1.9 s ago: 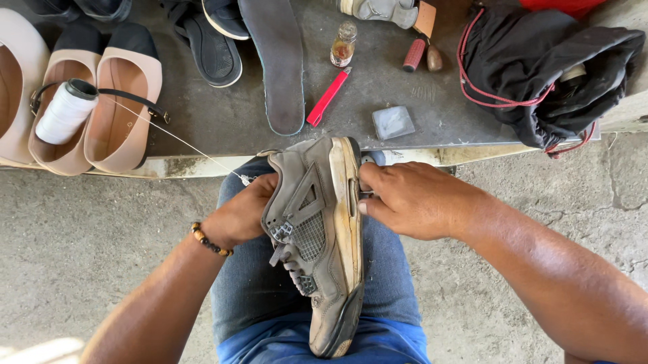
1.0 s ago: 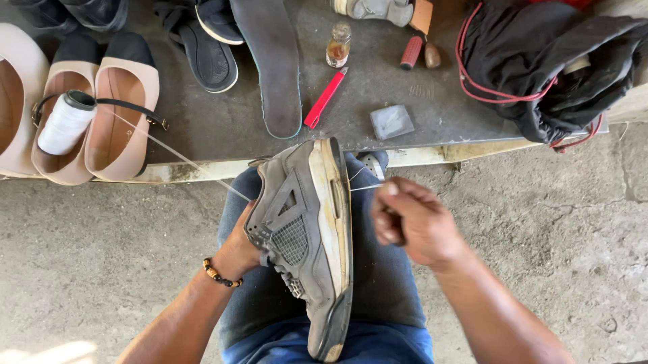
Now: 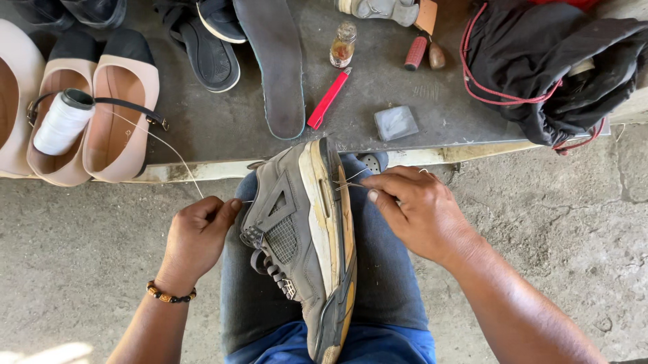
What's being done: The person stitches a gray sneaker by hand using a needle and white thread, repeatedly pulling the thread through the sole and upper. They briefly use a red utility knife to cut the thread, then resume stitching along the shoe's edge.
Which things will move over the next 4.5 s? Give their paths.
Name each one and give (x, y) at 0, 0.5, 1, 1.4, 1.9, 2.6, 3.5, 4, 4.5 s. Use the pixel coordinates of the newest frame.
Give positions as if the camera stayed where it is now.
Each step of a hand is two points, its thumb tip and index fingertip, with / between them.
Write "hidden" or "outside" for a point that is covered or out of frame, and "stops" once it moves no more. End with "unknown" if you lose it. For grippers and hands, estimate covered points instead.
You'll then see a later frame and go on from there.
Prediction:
gray sneaker: (302, 243) (303, 244) (299, 245) (300, 244) (299, 245) (303, 245) (313, 234) (314, 235) (323, 230)
wooden-handled stitching awl: (367, 187) (367, 194) (550, 236) (371, 212) (340, 188) (354, 191) (365, 188) (365, 188) (376, 191)
white thread: (186, 170) (178, 175) (176, 177) (176, 172) (183, 165) (167, 180) (87, 117) (87, 116) (119, 90)
left hand: (234, 209)/(229, 230) (176, 223)/(175, 248) (236, 222)/(255, 215) (241, 216)/(261, 213) (237, 202)/(225, 219) (136, 188)/(149, 200) outside unknown
right hand: (372, 195)/(363, 191) (376, 201)/(367, 197) (578, 255)/(613, 156) (364, 197)/(339, 196) (324, 205)/(345, 204) (331, 216)/(359, 215) (344, 205)/(371, 212) (343, 205)/(370, 213) (355, 205)/(378, 213)

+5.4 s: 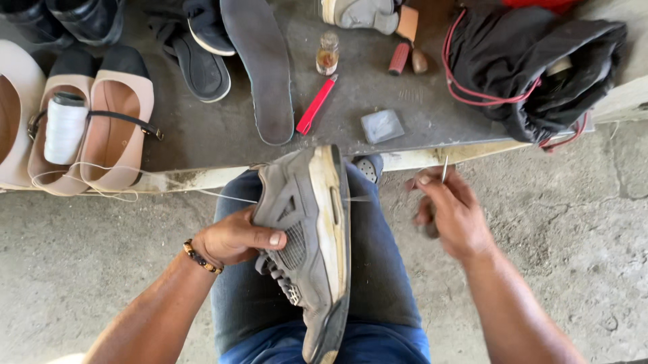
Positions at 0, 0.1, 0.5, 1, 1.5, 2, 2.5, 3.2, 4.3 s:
gray sneaker: (307, 246) (304, 245) (302, 246) (306, 242) (309, 232) (308, 239) (315, 240) (325, 243) (314, 247)
wooden-handled stitching awl: (438, 197) (430, 192) (370, 220) (365, 211) (355, 209) (358, 205) (362, 201) (390, 198) (387, 204)
white thread: (202, 191) (201, 186) (201, 186) (201, 186) (201, 186) (201, 186) (162, 193) (235, 181) (232, 189)
left hand: (288, 248)/(303, 232) (278, 245)/(292, 228) (270, 250)/(285, 232) (285, 251)/(301, 229) (302, 245)/(311, 232) (303, 250)/(309, 233) (267, 198)/(269, 204) (206, 177)/(214, 179) (307, 247)/(304, 241)
right hand: (424, 185)/(415, 185) (429, 202)/(420, 192) (374, 233)/(360, 210) (386, 225)/(364, 213) (370, 214)/(358, 216) (347, 209)/(355, 213) (363, 211)/(363, 204) (378, 208)/(376, 204) (361, 221)/(411, 218)

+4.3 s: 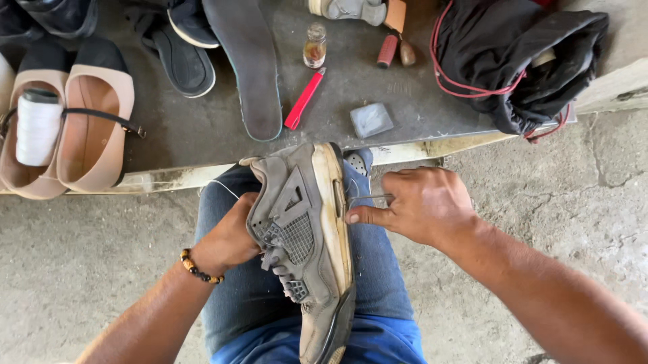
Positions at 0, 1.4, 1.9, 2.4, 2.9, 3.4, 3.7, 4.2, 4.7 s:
gray sneaker: (306, 243) (283, 245) (287, 248) (285, 247) (286, 247) (286, 249) (286, 251) (291, 254) (280, 248)
wooden-handled stitching awl: (379, 197) (338, 195) (418, 224) (364, 206) (328, 194) (323, 198) (330, 195) (313, 232) (319, 207)
white thread: (221, 186) (208, 215) (157, 219) (191, 231) (166, 203) (146, 211) (130, 208) (172, 186) (136, 211)
left hand: (299, 243)/(296, 237) (201, 208)/(206, 199) (239, 212)/(251, 206) (133, 244)/(134, 262) (229, 223)/(220, 233) (211, 219)/(199, 233) (281, 187)/(261, 205) (300, 186)/(270, 210) (202, 218)/(189, 241)
right hand: (353, 215)/(402, 211) (348, 197)/(337, 197) (414, 225)/(410, 244) (336, 207)/(326, 171) (305, 228)/(342, 212) (306, 222)/(333, 221) (324, 211)/(323, 225) (320, 237)/(324, 245) (305, 230)/(328, 230)

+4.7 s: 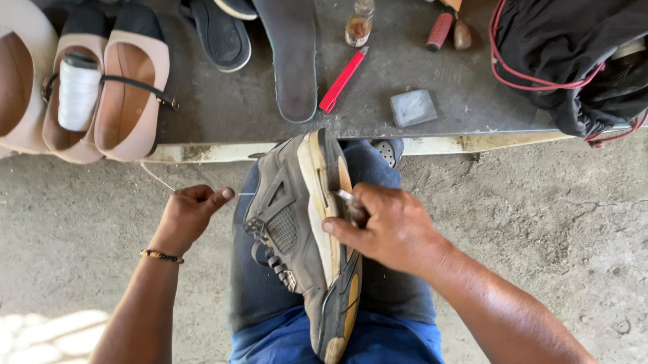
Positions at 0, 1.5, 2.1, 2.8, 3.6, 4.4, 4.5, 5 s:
gray sneaker: (306, 238) (317, 231) (315, 229) (322, 223) (320, 211) (291, 204) (296, 201) (286, 180)
wooden-handled stitching awl: (349, 199) (394, 227) (382, 213) (401, 206) (391, 199) (359, 223) (368, 219) (358, 182)
white thread: (167, 185) (231, 172) (231, 172) (231, 172) (231, 172) (231, 172) (231, 172) (233, 182)
left hand: (229, 197)/(215, 217) (289, 243)/(303, 195) (288, 243)/(304, 201) (317, 253)/(332, 209) (329, 244)/(343, 213) (273, 211)/(283, 210) (265, 216)/(267, 219) (222, 197)/(221, 191)
right hand: (334, 222)/(356, 224) (391, 246)/(380, 220) (381, 230)/(369, 208) (409, 220)/(387, 209) (386, 203)/(388, 209) (357, 235)/(360, 228) (366, 232)/(369, 224) (363, 194)/(371, 193)

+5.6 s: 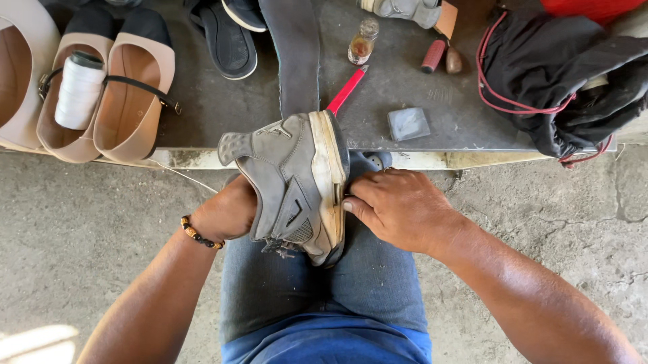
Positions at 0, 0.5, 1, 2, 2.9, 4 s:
gray sneaker: (296, 187) (298, 185) (283, 193) (275, 188) (274, 190) (287, 188)
wooden-handled stitching awl: (348, 195) (357, 191) (373, 200) (349, 195) (419, 191) (447, 215)
white thread: (192, 179) (199, 181) (202, 175) (181, 178) (173, 179) (197, 179)
left hand: (271, 200)/(281, 197) (275, 215)/(279, 215) (263, 210)/(263, 205) (207, 198)/(196, 221) (233, 220)/(242, 218) (259, 201)/(270, 210)
right hand: (350, 208)/(362, 210) (345, 204)/(380, 206) (385, 208)/(378, 238) (356, 201)/(346, 199) (397, 201)/(384, 216) (444, 191)/(425, 198)

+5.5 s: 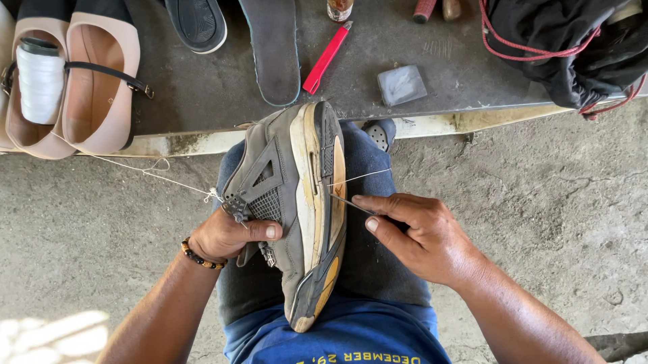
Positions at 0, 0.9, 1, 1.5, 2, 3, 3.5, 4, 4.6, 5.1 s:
gray sneaker: (294, 207) (299, 206) (298, 205) (295, 206) (321, 208) (309, 221) (291, 198) (293, 196) (321, 207) (331, 202)
wooden-handled stitching awl: (364, 209) (346, 194) (343, 193) (333, 189) (377, 178) (370, 194) (340, 183) (357, 187) (381, 193) (422, 177)
white thread: (187, 186) (187, 186) (187, 186) (187, 186) (170, 173) (230, 182) (168, 158) (194, 162) (206, 174) (202, 173)
left hand: (280, 234)/(284, 185) (301, 233)/(308, 184) (300, 232)/(307, 182) (300, 218)/(308, 193) (266, 185)/(283, 166) (203, 182)/(208, 176) (244, 189)/(252, 179) (281, 205)/(293, 196) (311, 220)/(320, 186) (318, 204)/(308, 172)
right hand: (372, 228)/(356, 207) (371, 208)/(351, 200) (364, 205)/(345, 200) (347, 200)/(353, 202) (380, 192)/(385, 188) (373, 199)/(368, 199) (344, 188)/(345, 191) (344, 205)/(362, 210) (376, 208)/(403, 207) (382, 196)/(445, 194)

